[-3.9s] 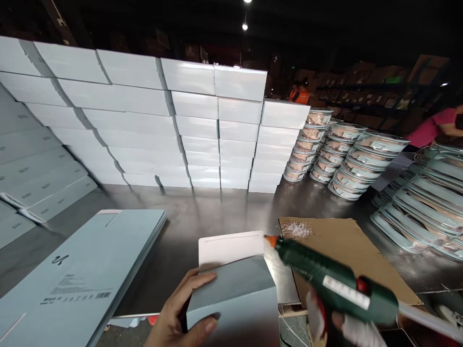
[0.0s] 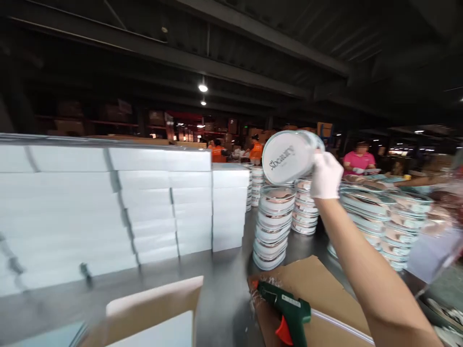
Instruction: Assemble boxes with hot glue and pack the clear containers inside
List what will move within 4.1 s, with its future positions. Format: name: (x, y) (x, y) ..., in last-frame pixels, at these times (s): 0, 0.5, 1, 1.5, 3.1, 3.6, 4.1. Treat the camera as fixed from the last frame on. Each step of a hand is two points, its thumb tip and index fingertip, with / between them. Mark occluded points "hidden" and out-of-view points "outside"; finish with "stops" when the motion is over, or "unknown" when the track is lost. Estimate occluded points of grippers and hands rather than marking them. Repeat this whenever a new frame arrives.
green hot glue gun: (286, 307) (286, 307) (286, 307) (286, 307) (224, 322) (273, 289) (264, 298)
light blue cardboard box: hidden hidden hidden outside (176, 344) outside outside

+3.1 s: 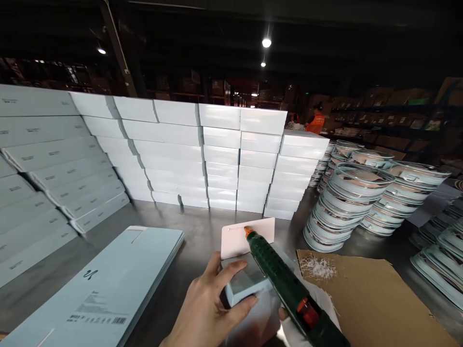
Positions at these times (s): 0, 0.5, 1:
green hot glue gun: (291, 289) (348, 286) (329, 287)
left hand: (249, 296)/(249, 266) (232, 293)/(234, 265) (228, 306)/(235, 274)
right hand: (276, 302)/(276, 302) (338, 300)/(320, 298) (314, 289)/(317, 258)

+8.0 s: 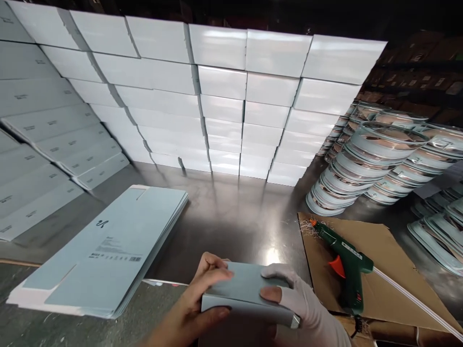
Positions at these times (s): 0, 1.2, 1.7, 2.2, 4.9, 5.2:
light blue cardboard box: (242, 299) hidden (244, 301) hidden (241, 261) (248, 266)
clear oval container with blue trim: (389, 140) (395, 138) (343, 224) (242, 251) hidden hidden
right hand: (270, 327)/(262, 288) (413, 116)/(411, 124) (391, 174)/(356, 182) (290, 298)/(274, 242) (357, 259)/(358, 263) (280, 281)/(298, 216)

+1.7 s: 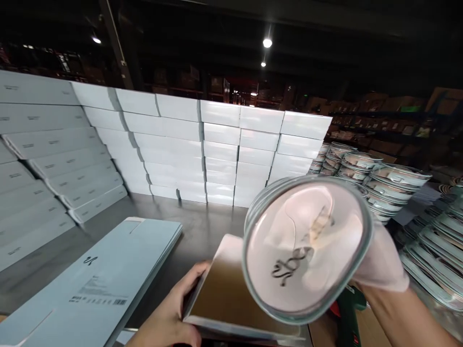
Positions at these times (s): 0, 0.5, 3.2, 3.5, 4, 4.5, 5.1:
light blue cardboard box: (231, 299) (211, 287) (231, 274) (234, 275) (225, 268) (251, 251) (241, 232)
clear oval container with blue trim: (307, 249) (232, 283) hidden hidden hidden hidden hidden
left hand: (201, 337)/(219, 263) (194, 343)/(209, 286) (218, 312)/(226, 276) (218, 312)/(223, 272) (215, 309)/(224, 299) (200, 268)/(195, 248) (113, 238)/(82, 257)
right hand: (330, 211)/(313, 216) (275, 327)/(261, 271) (341, 288)/(343, 293) (268, 315)/(282, 245) (259, 310)/(248, 290) (251, 287)/(262, 254) (243, 269)/(244, 243)

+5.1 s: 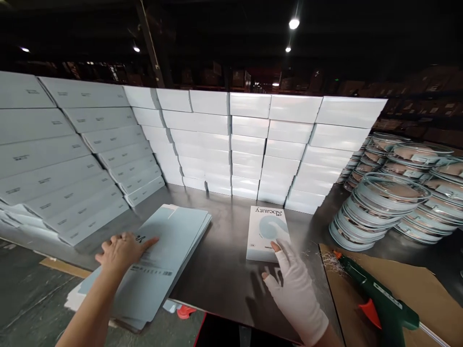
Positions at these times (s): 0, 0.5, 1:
light blue cardboard box: (152, 258) (244, 303) (283, 295)
right hand: (271, 267)/(272, 241) (280, 310)/(275, 287) (313, 303)/(326, 253)

